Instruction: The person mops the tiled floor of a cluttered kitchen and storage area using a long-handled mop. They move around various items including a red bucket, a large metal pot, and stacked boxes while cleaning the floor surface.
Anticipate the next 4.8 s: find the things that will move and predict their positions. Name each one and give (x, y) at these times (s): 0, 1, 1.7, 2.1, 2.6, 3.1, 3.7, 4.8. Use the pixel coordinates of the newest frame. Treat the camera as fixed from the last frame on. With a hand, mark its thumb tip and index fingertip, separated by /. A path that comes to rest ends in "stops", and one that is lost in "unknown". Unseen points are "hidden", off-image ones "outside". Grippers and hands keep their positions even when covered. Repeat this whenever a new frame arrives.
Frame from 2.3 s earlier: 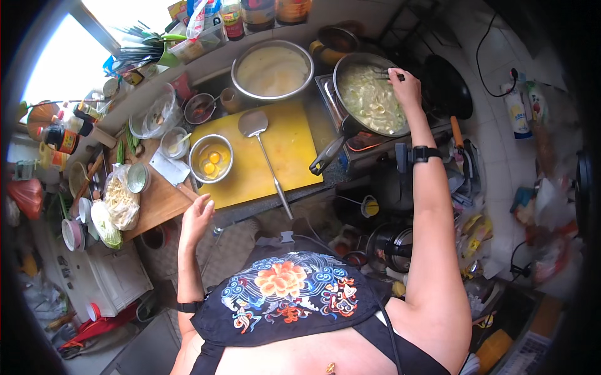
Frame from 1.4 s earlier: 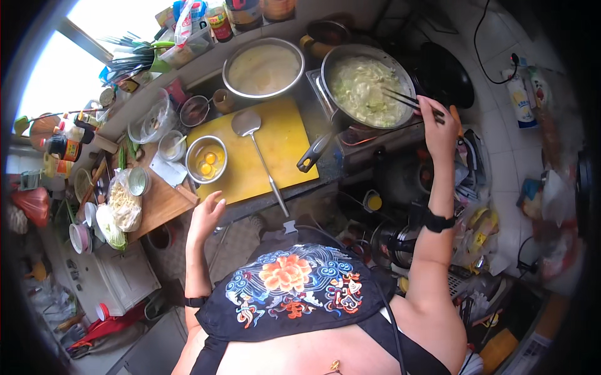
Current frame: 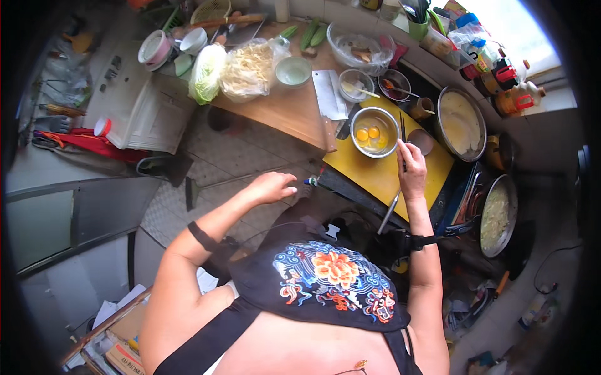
long-handled broom with green head: (246, 175) (246, 175) (274, 176) (268, 183) (267, 182) (230, 184) (222, 133) (209, 124)
left hand: (296, 191)/(296, 180) (262, 223)/(259, 218) (298, 266)/(272, 264) (292, 260)/(269, 259) (295, 259)/(270, 256) (310, 269)/(287, 262) (259, 245)/(262, 248) (163, 219)/(169, 221)
right hand: (400, 153)/(402, 142) (291, 160)/(284, 147) (332, 170)/(335, 163) (328, 182)/(328, 179) (316, 184)/(319, 180) (279, 202)/(292, 200) (291, 191)/(309, 193) (276, 147)/(303, 150)

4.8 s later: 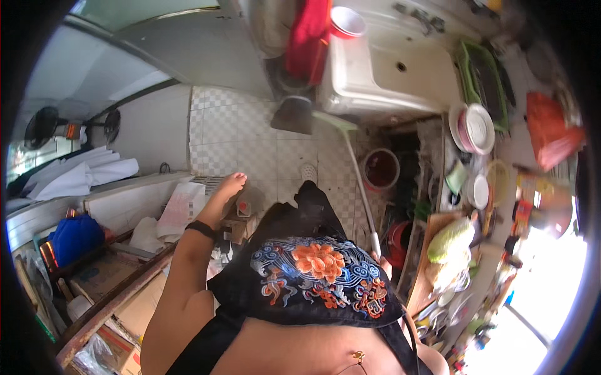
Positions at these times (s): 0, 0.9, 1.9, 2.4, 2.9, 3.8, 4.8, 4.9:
long-handled broom with green head: (360, 183) (178, 94) (125, 94) (100, 105) (89, 110) (77, 94) (66, 81) (65, 83)
striped mesh door curtain panel: hidden hidden hidden hidden hidden (48, 84) (48, 84) (32, 102)
left hand: (247, 175)/(246, 176) (144, 121)/(146, 124) (104, 129)/(105, 131) (84, 125)/(84, 125) (80, 162)/(82, 166) (61, 112)/(63, 112) (56, 66)/(55, 66) (56, 63)/(56, 64)
right hand: (374, 253)/(377, 261) (220, 82)/(232, 81) (146, 57)/(153, 53) (116, 79)/(122, 75) (101, 102)/(106, 98) (81, 100)/(85, 94) (68, 82)/(73, 79) (68, 85)/(72, 83)

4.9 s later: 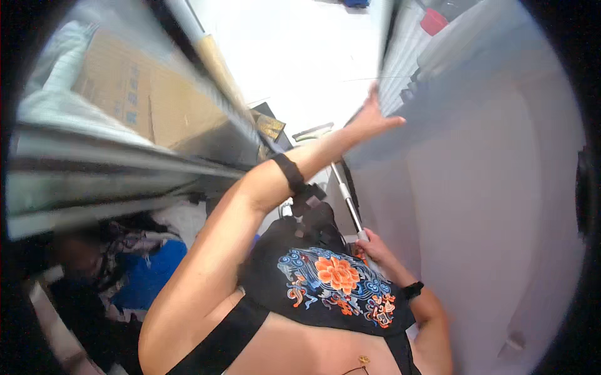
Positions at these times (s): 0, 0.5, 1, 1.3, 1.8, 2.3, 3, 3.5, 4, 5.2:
long-handled broom with green head: (342, 186) (311, 179) (377, 207) (396, 224) (413, 196) (352, 185) (343, 189) (304, 197) (278, 265) (209, 203)
striped mesh door curtain panel: (432, 80) (463, 263) (390, 333) stops
striped mesh door curtain panel: (178, 61) (109, 296) hidden hidden hidden hidden (321, 370) stops
left hand: (403, 123)/(375, 85) (391, 240)/(408, 201) (285, 189)/(284, 173) (236, 190)/(234, 191) (239, 170)/(241, 169) (246, 126)/(245, 129) (236, 91)/(238, 93) (238, 76)/(240, 78) (210, 114)/(214, 114) (169, 102)/(171, 103)
right hand: (358, 242)/(359, 231) (334, 248)/(335, 239) (375, 242)/(371, 243) (382, 241)/(381, 247) (399, 207)/(396, 210) (331, 252)/(349, 246) (294, 210)/(308, 212) (256, 231)/(270, 236) (236, 273)/(243, 276) (174, 221)/(185, 224)

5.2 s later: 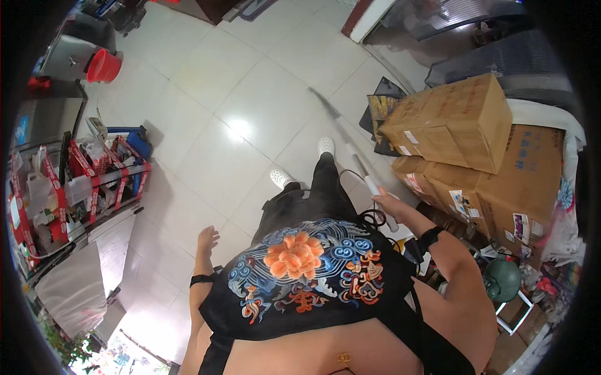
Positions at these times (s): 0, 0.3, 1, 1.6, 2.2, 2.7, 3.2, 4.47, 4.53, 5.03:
long-handled broom with green head: (352, 150) (331, 132) (333, 79) (314, 11) (216, 38) (221, 5) outside (173, 10) (167, 17) (121, 10)
left hand: (213, 227)/(214, 226) (220, 218)/(222, 217) (226, 189)/(225, 190) (211, 156)/(213, 157) (169, 139)/(173, 141) (165, 126)/(170, 128) (162, 137)/(167, 141) (152, 116)/(157, 119) (149, 118)/(154, 122) (109, 104)/(112, 105)
right hand: (375, 195)/(376, 187) (372, 171)/(369, 163) (374, 109)/(369, 105) (337, 32)/(340, 29) (256, 37)/(260, 39) (234, 20)/(242, 13) (229, 5)/(236, 1) (190, 5)/(192, 5) (185, 8)/(188, 10) outside/(137, 1)

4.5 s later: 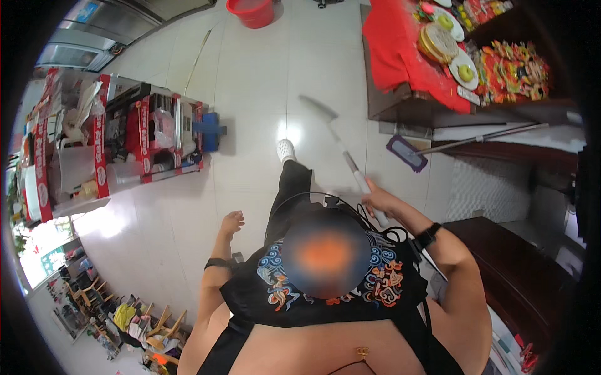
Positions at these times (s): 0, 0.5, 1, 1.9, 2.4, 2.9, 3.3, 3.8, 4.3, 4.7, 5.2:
long-handled broom with green head: (345, 153) (320, 39) outside outside outside outside outside outside outside outside (346, 1)
left hand: (240, 214)/(241, 213) (209, 125)/(212, 126) (218, 101)/(217, 100) outside/(259, 2) outside outside outside outside outside outside (237, 10)/(239, 13)
right hand: (363, 201)/(365, 178) (350, 73)/(348, 71) outside outside outside outside outside outside outside/(352, 1) outside (344, 16)/(353, 20)

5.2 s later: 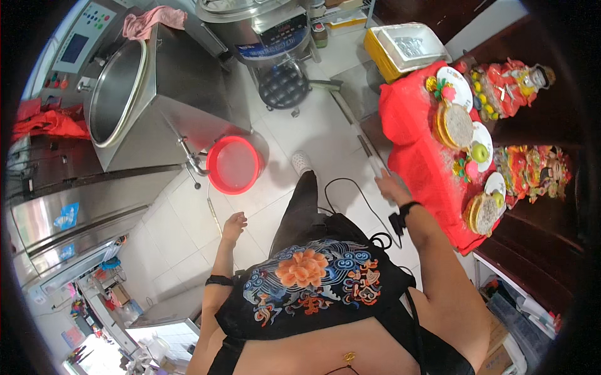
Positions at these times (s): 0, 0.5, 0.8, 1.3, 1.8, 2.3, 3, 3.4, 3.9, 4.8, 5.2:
long-handled broom with green head: (360, 136) (384, 220) (352, 200) (293, 163) (286, 159) (252, 145) (274, 132) (320, 190) (357, 279) (376, 255) (374, 303)
black round quilted rolling stool: (284, 86) (284, 86) (284, 86) (267, 106) (280, 94) (321, 79) stops
left hand: (242, 217)/(243, 213) (266, 257)/(268, 253) (260, 254)/(261, 251) (233, 255)/(235, 254) (231, 238)/(232, 235) (221, 256)/(225, 254) (228, 251)/(232, 249) (227, 238)/(229, 237) (263, 248)/(263, 246) (256, 255)/(256, 250) (295, 234)/(293, 229)
right hand: (376, 178)/(381, 169) (404, 280)/(406, 272) (394, 274)/(393, 258) (323, 207)/(326, 206) (319, 217)/(321, 213) (286, 198)/(290, 190) (316, 160)/(319, 152) (355, 245)/(361, 236) (360, 353)/(368, 347) (374, 301)/(377, 296) (349, 348)/(354, 345)

